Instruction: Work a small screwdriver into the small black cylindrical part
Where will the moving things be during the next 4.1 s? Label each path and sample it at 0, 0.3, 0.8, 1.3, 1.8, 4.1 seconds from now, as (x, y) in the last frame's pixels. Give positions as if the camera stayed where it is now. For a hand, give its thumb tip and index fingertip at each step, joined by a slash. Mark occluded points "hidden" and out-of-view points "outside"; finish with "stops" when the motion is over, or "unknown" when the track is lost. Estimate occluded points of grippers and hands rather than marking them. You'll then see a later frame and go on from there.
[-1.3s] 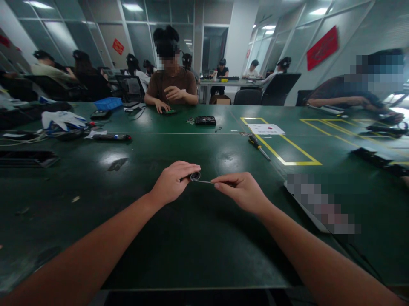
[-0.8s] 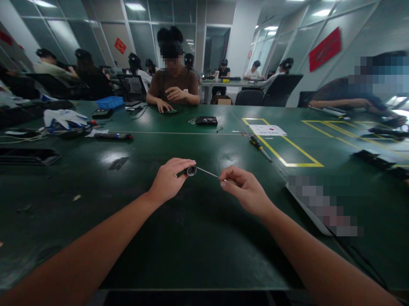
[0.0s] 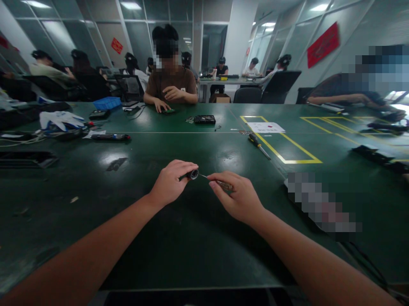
left hand: (191, 174)/(199, 167) (191, 175)/(199, 168) (189, 174)/(197, 167) (186, 180)/(194, 171) (183, 180)/(191, 170) unknown

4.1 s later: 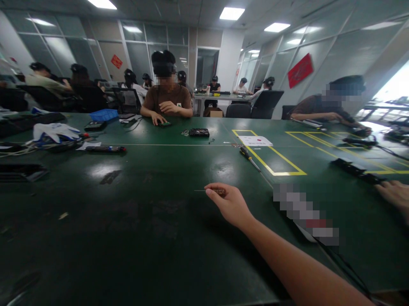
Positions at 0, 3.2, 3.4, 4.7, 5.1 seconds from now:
small amber-handled screwdriver: (213, 190) (214, 191) (217, 187) (221, 194) (221, 195)
right hand: (208, 190)/(204, 190) (208, 191)/(204, 190) (212, 186)/(210, 185) (218, 192)/(220, 195) (216, 194)/(219, 197)

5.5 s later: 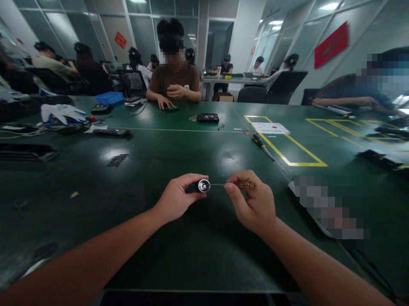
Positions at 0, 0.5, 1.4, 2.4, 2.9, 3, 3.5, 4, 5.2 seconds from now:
small black cylinder with silver rim: (201, 185) (201, 185) (197, 179) (193, 181) (194, 178) (193, 179) (194, 182) (191, 176) (192, 180)
small amber-handled screwdriver: (233, 185) (229, 187) (226, 177) (220, 184) (220, 185) (219, 185) (221, 187) (218, 181) (217, 184)
left hand: (206, 195)/(209, 178) (205, 194)/(208, 177) (198, 186)/(203, 171) (193, 186)/(201, 173) (196, 188)/(194, 161) (196, 188)/(193, 162) (195, 189)/(200, 173) (193, 182)/(196, 172) (191, 184)/(196, 174)
right hand: (226, 183)/(230, 186) (222, 188)/(225, 190) (226, 175)/(223, 175) (217, 183)/(212, 185) (216, 184)/(212, 186) (215, 185)/(212, 186) (217, 187)/(213, 190) (216, 183)/(212, 183) (216, 185)/(210, 185)

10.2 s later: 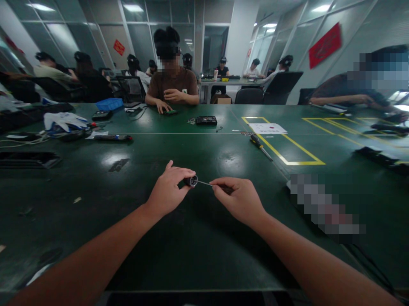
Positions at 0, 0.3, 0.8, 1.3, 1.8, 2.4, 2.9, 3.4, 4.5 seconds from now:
small amber-handled screwdriver: (216, 186) (217, 187) (214, 186) (215, 189) (215, 189) (218, 184) (219, 186) (222, 184) (220, 179)
right hand: (216, 187)/(209, 187) (215, 188)/(208, 188) (214, 187)/(207, 187) (214, 190)/(206, 190) (213, 191)/(205, 190) (213, 186)/(208, 183) (213, 188)/(208, 188) (217, 183)/(214, 184) (220, 177)/(216, 177)

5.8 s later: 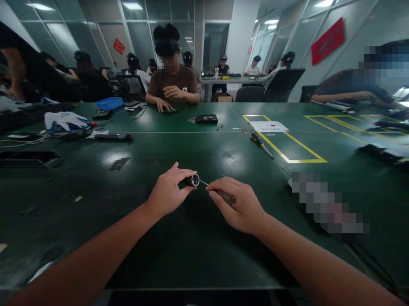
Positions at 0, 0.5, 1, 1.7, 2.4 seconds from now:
small black cylinder with silver rim: (193, 180) (194, 180) (195, 183) (191, 182) (212, 194)
small amber-handled screwdriver: (217, 191) (224, 183) (221, 183) (223, 176) (237, 169)
left hand: (195, 184)/(198, 174) (195, 185)/(199, 173) (194, 186)/(200, 176) (192, 186)/(200, 175) (215, 196)/(215, 188)
right hand: (213, 193)/(207, 191) (218, 182)/(214, 185) (214, 184)/(210, 186) (223, 170)/(224, 176) (238, 161)/(236, 169)

